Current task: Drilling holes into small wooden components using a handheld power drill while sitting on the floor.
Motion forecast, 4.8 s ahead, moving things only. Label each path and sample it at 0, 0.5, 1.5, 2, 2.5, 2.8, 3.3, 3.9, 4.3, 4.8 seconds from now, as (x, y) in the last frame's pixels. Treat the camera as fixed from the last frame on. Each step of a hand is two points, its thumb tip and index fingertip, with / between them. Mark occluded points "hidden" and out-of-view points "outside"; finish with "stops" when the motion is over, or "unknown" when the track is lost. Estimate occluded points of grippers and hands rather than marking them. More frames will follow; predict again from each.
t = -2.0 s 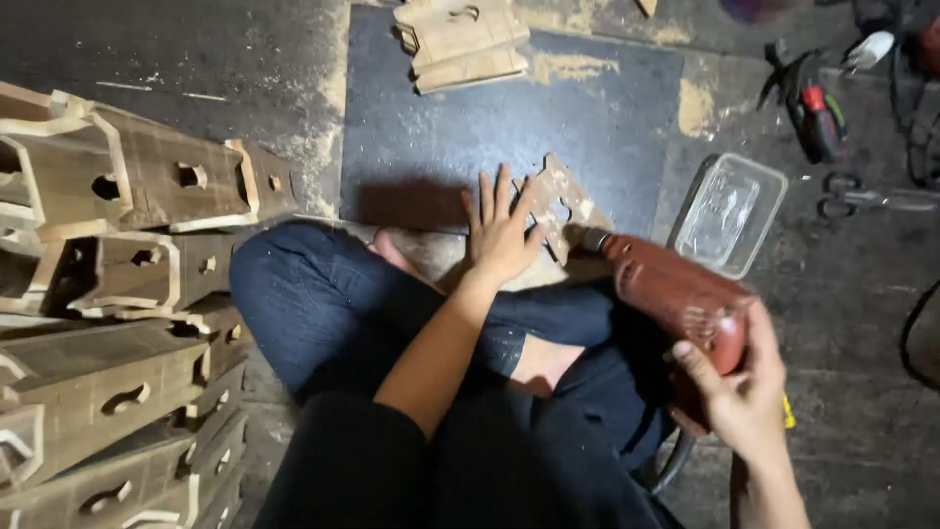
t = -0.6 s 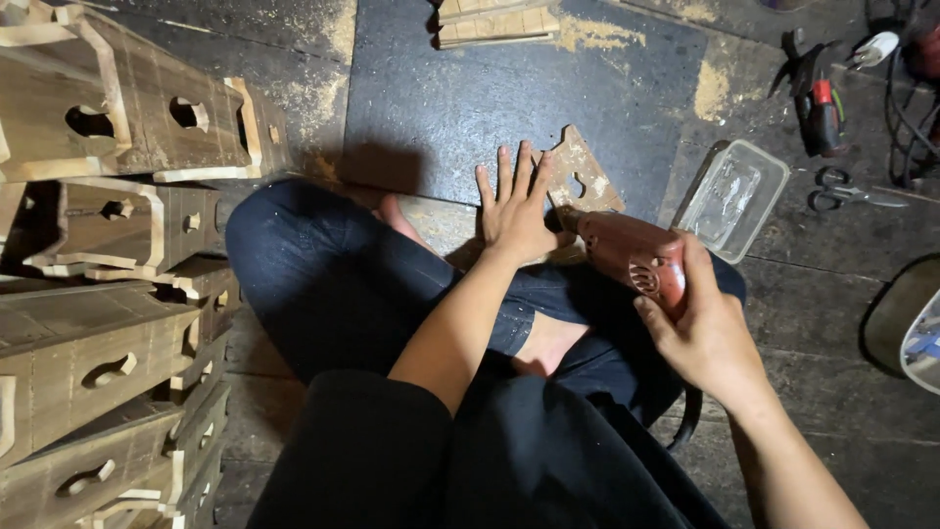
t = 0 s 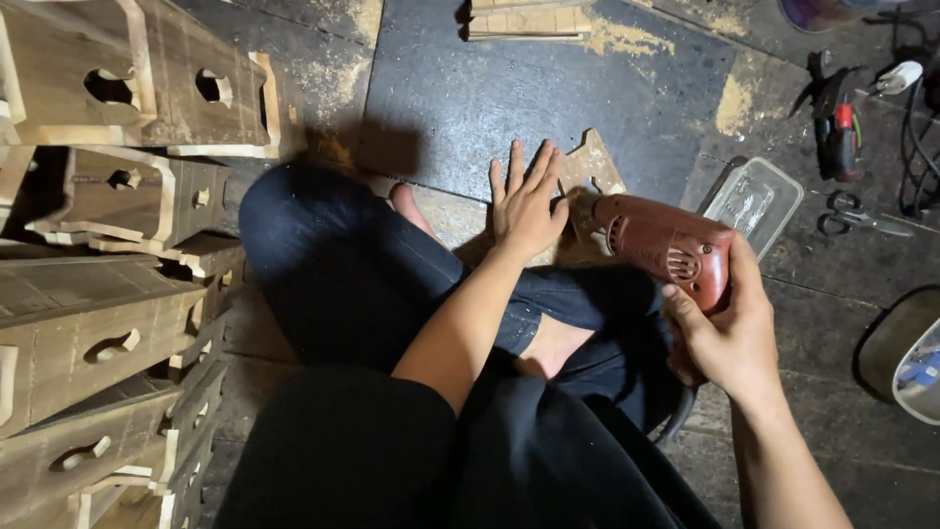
red power drill: (664, 247) (648, 239) (648, 206) (629, 199) (757, 265) (779, 288) (690, 264) (672, 251) (665, 251) (644, 236)
dusty brown wooden panel: (586, 176) (586, 175) (580, 180) (579, 175) (592, 190) (576, 151) (575, 155) (577, 156) stops
left hand: (568, 201)/(558, 149) (567, 223)/(559, 149) (556, 177)/(553, 146) (567, 207)/(554, 147) (563, 210)/(596, 140) (563, 196)/(542, 139) (553, 181)/(566, 136) (570, 202)/(564, 148) (571, 205)/(563, 148) (559, 216)/(567, 144)
right hand: (671, 290)/(715, 228) (652, 288)/(689, 214) (658, 250)/(698, 183) (634, 257)/(676, 163) (756, 317)/(831, 256) (768, 333)/(837, 283) (691, 309)/(752, 254) (672, 293)/(718, 237) (672, 297)/(720, 236) (650, 285)/(687, 211)

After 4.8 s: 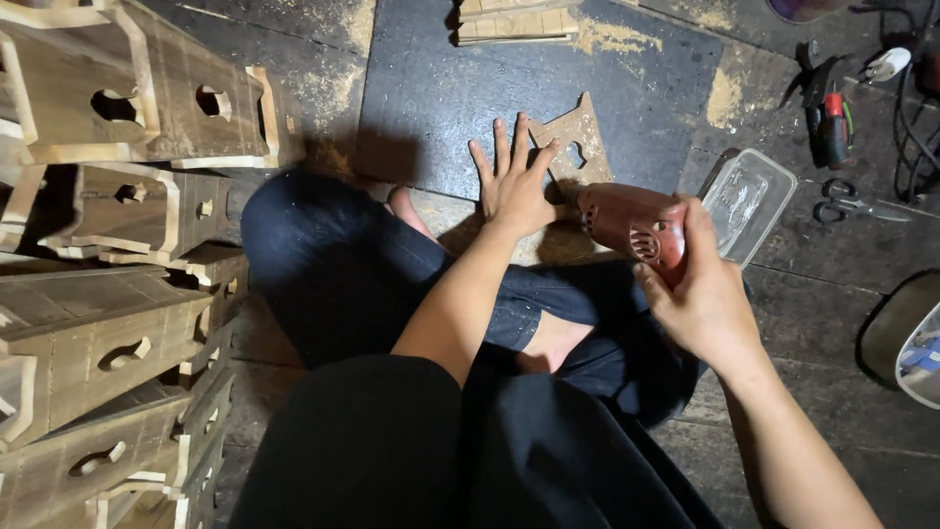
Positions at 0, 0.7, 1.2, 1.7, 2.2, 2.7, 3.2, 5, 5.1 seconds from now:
red power drill: (633, 226) (625, 157) (615, 152) (613, 146) (661, 192) (648, 191) (625, 181) hidden hidden
left hand: (552, 211)/(557, 141) (531, 151)/(529, 119) (534, 146)/(531, 122) (545, 171)/(526, 116) (555, 169)/(537, 116) (554, 168)/(536, 116) (559, 189)/(537, 113) outside outside
right hand: (641, 274)/(674, 199) (636, 202)/(677, 128) (624, 192)/(647, 127) (625, 191)/(658, 106) (671, 230)/(699, 189) (658, 226)/(685, 174) (631, 227)/(670, 143) (808, 392)/(868, 389) (766, 291)/(828, 282)

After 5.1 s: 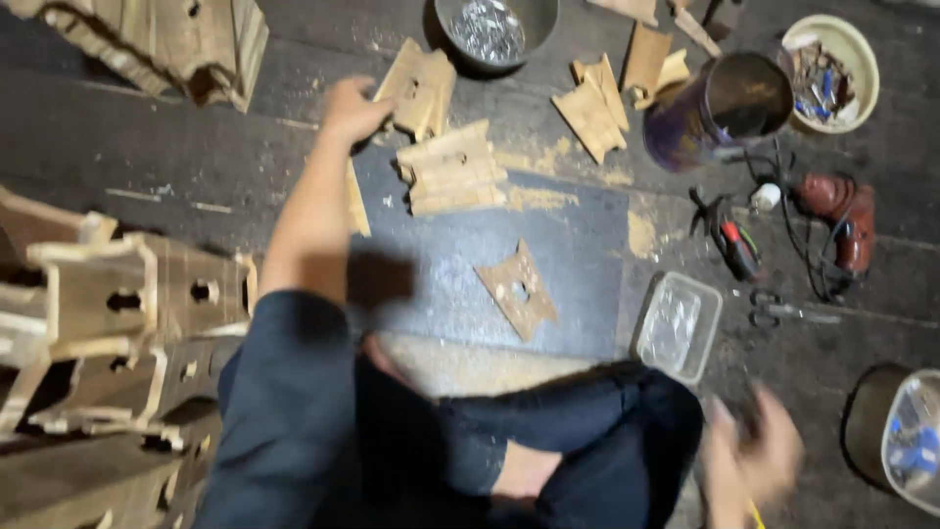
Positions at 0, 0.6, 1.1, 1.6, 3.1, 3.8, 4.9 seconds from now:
dusty brown wooden panel: (519, 289) (519, 289) (519, 289) (519, 289) (507, 277) (535, 264) (476, 279)
stack of light wooden panels: (454, 169) (443, 191) (439, 213) (439, 213) (444, 205) (453, 192) (453, 192)
stack of tan wooden panels: (416, 91) (467, 94) (534, 108) stops
left hand: (393, 101)/(374, 81) (468, 102)/(449, 97) (537, 105)/(520, 105) (510, 104)/(523, 94) (415, 250)/(450, 172) (336, 191)/(313, 187) (481, 218)/(492, 218)
right hand: (711, 405)/(760, 393) (455, 198)/(488, 167) (556, 167)/(557, 160) (557, 129)/(570, 104) (488, 321)/(526, 262) (537, 303)/(569, 240) (508, 311)/(484, 283)

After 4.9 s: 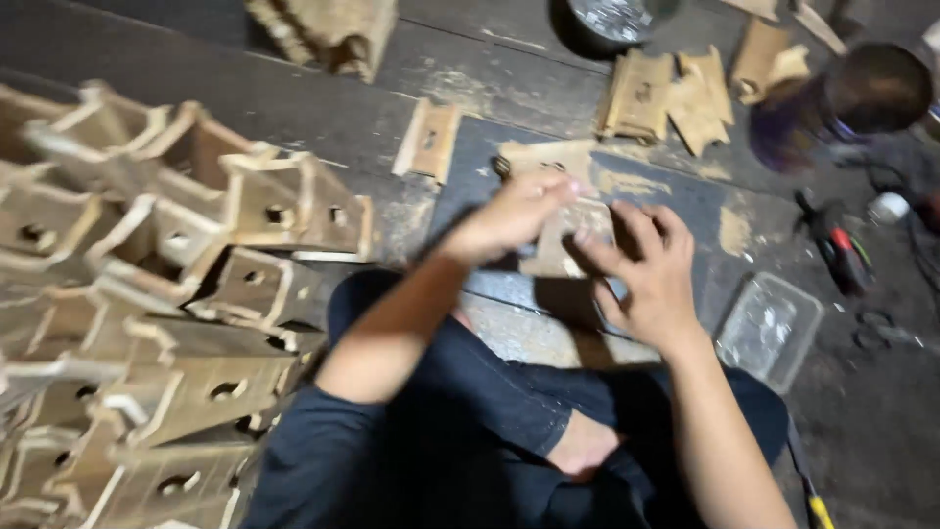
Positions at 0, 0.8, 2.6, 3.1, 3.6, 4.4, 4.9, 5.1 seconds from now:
red power drill: hidden hidden hidden outside outside (781, 474) (699, 379) (687, 362)
dusty brown wooden panel: (570, 240) (415, 127) (454, 171) stops
light wooden panel with keyhole: hidden hidden (591, 230) (590, 250) (588, 287) (590, 283) stops
light wooden panel with keyhole: hidden hidden hidden (594, 225) (614, 212) stops
left hand: (579, 186)/(588, 190) (399, 131)/(397, 133) (579, 241)/(602, 212) (572, 280)/(603, 245) (584, 332)/(605, 281) (575, 314)/(602, 269) (588, 305)/(558, 258) (591, 311)/(557, 261)
right hand: (596, 275)/(580, 241) (642, 319)/(649, 307) unknown

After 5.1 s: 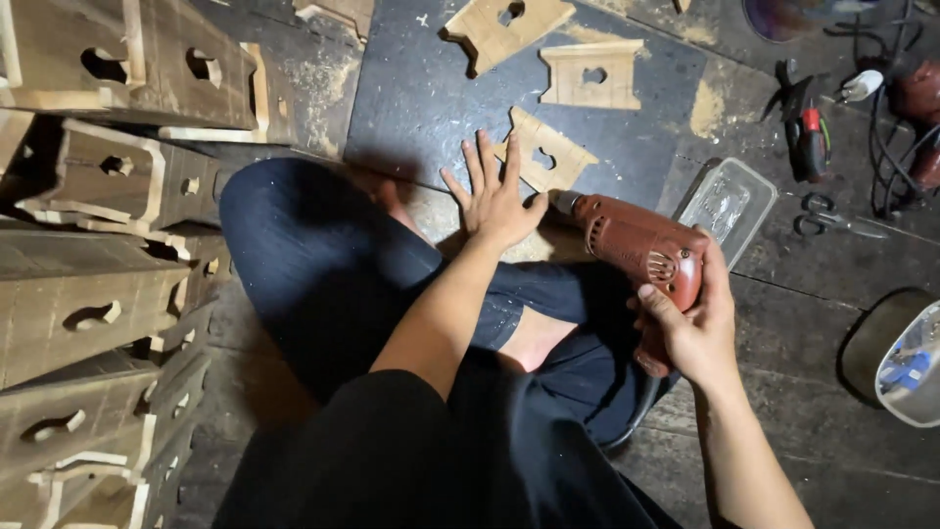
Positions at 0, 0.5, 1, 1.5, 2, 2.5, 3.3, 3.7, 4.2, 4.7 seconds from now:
red power drill: (640, 248) (638, 241) (631, 235) (639, 182) (619, 174) (597, 173) (634, 193) (629, 196) (595, 194) (681, 235)
left hand: (547, 195)/(512, 135) (549, 194)/(513, 131) (534, 212)/(514, 132) (501, 169)/(492, 134) (505, 162)/(492, 131) (513, 184)/(492, 128) (524, 175)/(507, 128) (526, 178)/(507, 128) (511, 172)/(511, 129) (514, 181)/(537, 135)
right hand: (647, 286)/(703, 227) (629, 274)/(685, 205) (624, 269)/(650, 195) (619, 215)/(658, 143) (595, 201)/(625, 131) (577, 208)/(600, 127) (623, 221)/(661, 154) (617, 225)/(656, 150) (589, 234)/(610, 145) (683, 283)/(747, 200)

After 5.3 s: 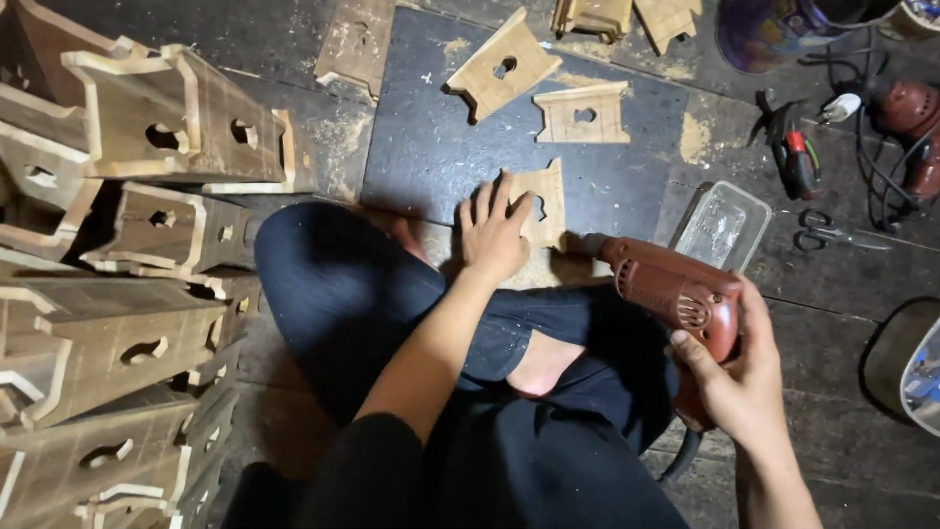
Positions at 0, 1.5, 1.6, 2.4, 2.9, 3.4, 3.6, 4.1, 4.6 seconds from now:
red power drill: (676, 294) (603, 242) (599, 239) (615, 189) (584, 181) (562, 178) (558, 178) (607, 195) (604, 214)
light wooden panel with keyhole: (535, 207) (550, 191) stops
left hand: (522, 241)/(530, 197) (548, 249)/(544, 182) (545, 248)/(544, 181) (518, 191)/(512, 165) (517, 191)/(514, 166) (530, 207)/(514, 164) stops
right hand: (681, 335)/(735, 275) (612, 282)/(636, 209) (609, 279)/(629, 206) (626, 222)/(652, 163) (594, 213)/(614, 156) (577, 224)/(585, 142) (569, 223)/(581, 138) (617, 235)/(644, 165) (617, 247)/(638, 192)

